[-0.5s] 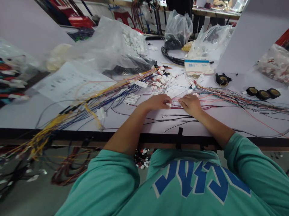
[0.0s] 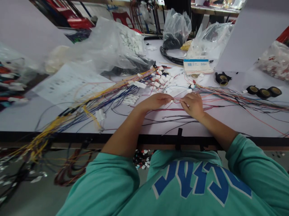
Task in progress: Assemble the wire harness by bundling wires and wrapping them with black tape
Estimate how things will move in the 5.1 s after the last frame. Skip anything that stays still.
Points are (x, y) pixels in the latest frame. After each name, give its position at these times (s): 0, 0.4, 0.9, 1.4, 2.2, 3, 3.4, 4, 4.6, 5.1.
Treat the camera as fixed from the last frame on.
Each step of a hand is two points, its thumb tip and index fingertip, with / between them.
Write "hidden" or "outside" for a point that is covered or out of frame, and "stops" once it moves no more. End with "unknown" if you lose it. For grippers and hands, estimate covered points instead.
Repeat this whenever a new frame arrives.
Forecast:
red and orange wire bundle with white connectors: (177, 101) (177, 102) (178, 102) (178, 101) (204, 82) (205, 82) (208, 85) (205, 92) (203, 92) (199, 94)
left hand: (173, 100)/(173, 103) (173, 99)/(172, 105) (175, 101)/(175, 104) (178, 99)/(176, 104) (173, 101)/(175, 102) (203, 85)/(205, 90) (207, 88)/(204, 91) (208, 91)/(205, 91) (207, 92)/(203, 91) (203, 89)/(200, 91)
right hand: (179, 100)/(179, 103) (180, 101)/(180, 104) (179, 102)/(181, 105) (178, 102)/(180, 103) (203, 81)/(196, 84) (208, 84)/(202, 82) (210, 82)/(207, 87) (205, 81)/(206, 88) (203, 80)/(207, 86) unknown

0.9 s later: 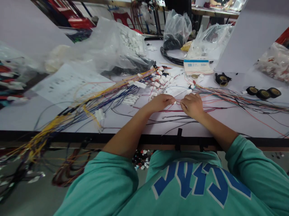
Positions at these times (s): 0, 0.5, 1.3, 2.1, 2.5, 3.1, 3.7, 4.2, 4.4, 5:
red and orange wire bundle with white connectors: (178, 103) (178, 102) (204, 82) (205, 83) (208, 85) (205, 92) (203, 93) (198, 95) (199, 96) (203, 96)
black tape roll: (263, 94) (263, 94) (263, 94) (263, 94) (263, 94) (263, 94) (263, 94) (260, 95) (259, 95) (221, 100)
left hand: (175, 101)/(175, 104) (178, 99)/(176, 105) (173, 102)/(175, 102) (203, 86)/(205, 91) (207, 88)/(204, 92) (208, 91)/(205, 92) (207, 93)/(203, 92) (203, 90)/(200, 91) (203, 89)/(200, 92) (205, 89)/(202, 91)
right hand: (179, 102)/(181, 105) (178, 102)/(180, 103) (203, 81)/(196, 84) (208, 84)/(202, 83) (210, 83)/(207, 87) (205, 81)/(206, 89) (203, 81)/(206, 86) unknown

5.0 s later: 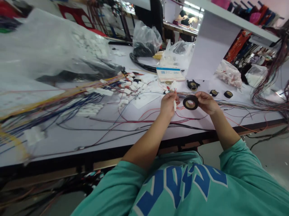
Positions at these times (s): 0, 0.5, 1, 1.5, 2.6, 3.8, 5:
black tape roll: (191, 103) (179, 109) (178, 110) (178, 109) (178, 111) (175, 110) (184, 105)
left hand: (176, 94)/(173, 96) (176, 95)/(175, 96) (177, 97)/(177, 97) (176, 97)/(175, 97) (176, 98)/(176, 98) (174, 100)/(173, 98) (177, 98)/(175, 97)
right hand: (199, 99)/(197, 96) (181, 109)/(179, 107) (182, 112)/(184, 112) (183, 111)/(185, 112) (183, 113)/(185, 114) (186, 111)/(185, 113) (189, 97)/(187, 99)

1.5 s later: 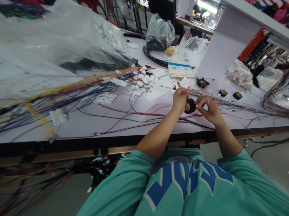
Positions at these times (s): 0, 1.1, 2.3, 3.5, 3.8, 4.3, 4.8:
red and orange wire bundle with white connectors: (187, 92) (188, 94) (185, 93) (186, 96) (191, 98) (193, 101) (191, 98)
black tape roll: (190, 106) (190, 107) (187, 106) (197, 101) (196, 96) stops
left hand: (187, 93)/(187, 94) (187, 94)/(188, 94) (185, 96)/(185, 94) (188, 94)/(187, 94) (192, 96)/(192, 95) (196, 99)/(196, 99) (194, 92)/(192, 96)
right hand: (195, 107)/(197, 109) (195, 109)/(197, 111) (197, 108)/(196, 110) (201, 94)/(199, 96) (195, 93)/(193, 94) (194, 94)/(192, 94) (194, 96)/(195, 93)

